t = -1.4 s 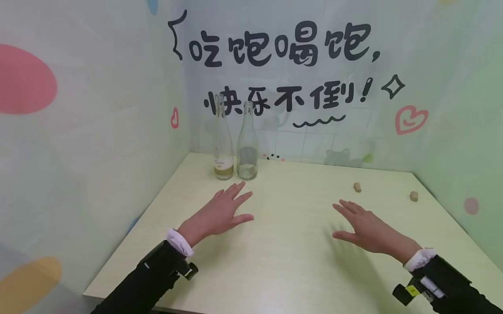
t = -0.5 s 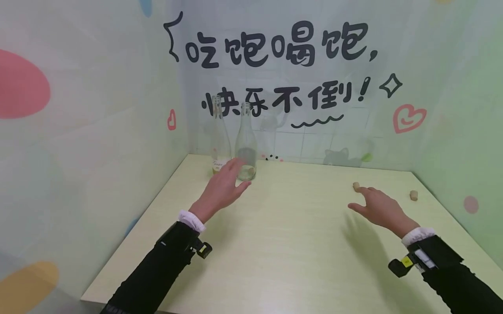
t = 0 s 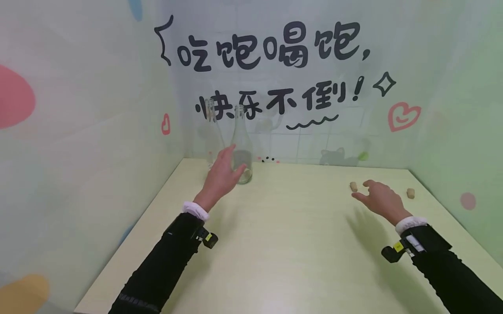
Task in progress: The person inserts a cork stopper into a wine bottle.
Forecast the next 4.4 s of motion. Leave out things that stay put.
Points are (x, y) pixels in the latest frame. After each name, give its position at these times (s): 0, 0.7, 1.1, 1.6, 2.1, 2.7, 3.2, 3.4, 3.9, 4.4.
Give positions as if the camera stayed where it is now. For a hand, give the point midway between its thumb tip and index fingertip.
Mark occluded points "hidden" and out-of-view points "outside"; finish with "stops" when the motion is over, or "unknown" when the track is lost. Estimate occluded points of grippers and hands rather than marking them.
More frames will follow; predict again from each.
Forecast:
clear glass bottle with dark label: (241, 149) (241, 149) (241, 149) (241, 149) (241, 149) (241, 149) (241, 149) (244, 153) (245, 154) (247, 158)
cork stopper: (354, 187) (354, 187) (354, 187) hidden hidden (345, 187) (338, 176) (335, 175) (321, 171) (320, 167)
left hand: (237, 154) (237, 137) (235, 133) (234, 128) (235, 123) (236, 125) (241, 124) (242, 126) (243, 129) (248, 133)
right hand: (350, 189) (348, 182) (345, 186) (346, 191) (345, 191) (342, 187) (336, 182) (331, 180) (314, 175) (314, 169)

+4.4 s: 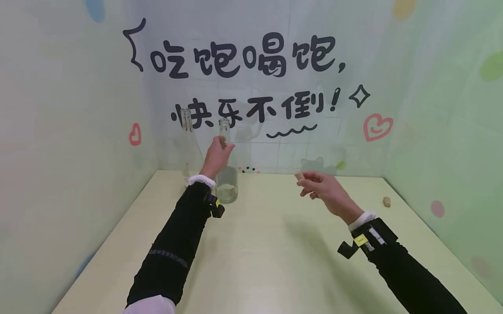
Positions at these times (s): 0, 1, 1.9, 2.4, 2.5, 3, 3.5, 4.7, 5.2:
clear glass bottle with dark label: (226, 167) (233, 178) (245, 208) (251, 222) (253, 223) (263, 233) (269, 240) stops
cork stopper: (299, 176) (298, 160) (304, 153) (302, 149) (301, 148) (295, 145) (289, 153) (280, 171) (282, 171)
left hand: (227, 141) (236, 152) (252, 182) (259, 194) (261, 197) (271, 206) (278, 210) stops
right hand: (293, 178) (288, 161) (297, 152) (295, 147) (293, 146) (287, 142) (280, 149) (274, 173) (277, 175)

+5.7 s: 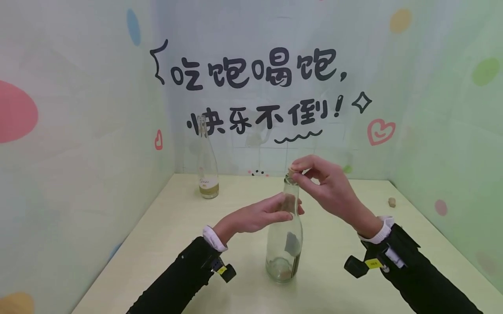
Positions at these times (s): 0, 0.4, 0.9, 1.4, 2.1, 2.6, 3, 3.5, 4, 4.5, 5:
clear glass bottle with dark label: (285, 235) (286, 234) (286, 233) (286, 234) (287, 235) (289, 232) (289, 232) (289, 232) (288, 233) (290, 231) (297, 223)
cork stopper: (293, 172) (293, 171) (294, 170) (292, 171) (293, 173) (295, 171) (295, 171) (295, 171) (295, 171) (297, 169) (305, 164)
left hand: (291, 207) (292, 206) (293, 205) (292, 205) (292, 208) (286, 200) (267, 199) (236, 199) (216, 198) (200, 200) (192, 200)
right hand: (288, 176) (288, 173) (289, 172) (289, 174) (290, 178) (291, 180) (291, 192) (282, 214) (282, 221) (284, 220) (291, 213)

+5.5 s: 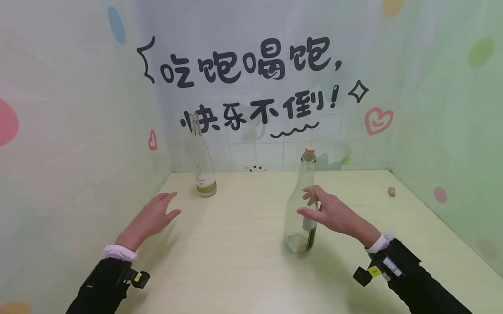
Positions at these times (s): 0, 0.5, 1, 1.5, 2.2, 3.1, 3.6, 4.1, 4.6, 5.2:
clear glass bottle with dark label: (303, 211) (314, 196) (326, 182) (337, 173) (344, 166) (346, 164) stops
cork stopper: (310, 153) (324, 141) (337, 132) (348, 125) (357, 119) (360, 118) stops
right hand: (296, 199) (309, 186) (321, 173) (332, 163) (340, 157) (343, 155) (343, 154) (359, 156) (375, 176) (374, 192)

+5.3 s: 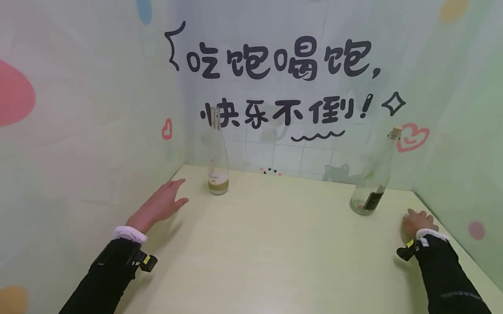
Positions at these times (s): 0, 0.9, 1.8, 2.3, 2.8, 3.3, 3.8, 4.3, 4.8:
clear glass bottle with white and gold label: (218, 157) (218, 157) (218, 157) (218, 157) (220, 156) (222, 158) (224, 160) (225, 163) (229, 170)
cork stopper: hidden hidden (413, 190) (399, 176) (387, 162) (385, 164) (387, 167) (384, 165) (381, 165)
left hand: (185, 188) (194, 176) (209, 142) (209, 134) (214, 125) (220, 125) (223, 127) (226, 132) (232, 139)
right hand: (397, 213) (404, 217) (397, 188) (384, 174) (372, 162) (371, 164) (373, 168) (369, 165) (367, 165)

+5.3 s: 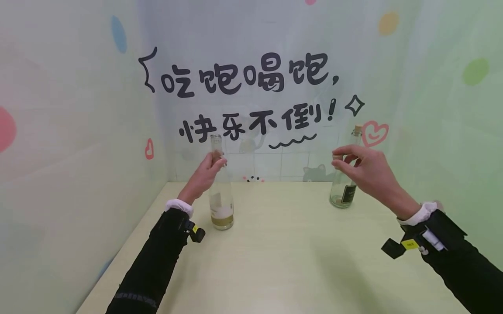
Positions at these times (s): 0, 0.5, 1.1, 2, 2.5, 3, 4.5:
clear glass bottle with white and gold label: (220, 188) (231, 196) (246, 205) (273, 219) (284, 226) (291, 229) (291, 227)
cork stopper: (337, 158) (339, 162) (335, 166) (333, 168) (330, 160) (310, 144) (300, 158)
left hand: (221, 157) (232, 162) (249, 170) (278, 182) (291, 188) (297, 190) (299, 193)
right hand: (327, 160) (328, 165) (324, 168) (322, 171) (319, 164) (301, 148) (291, 159)

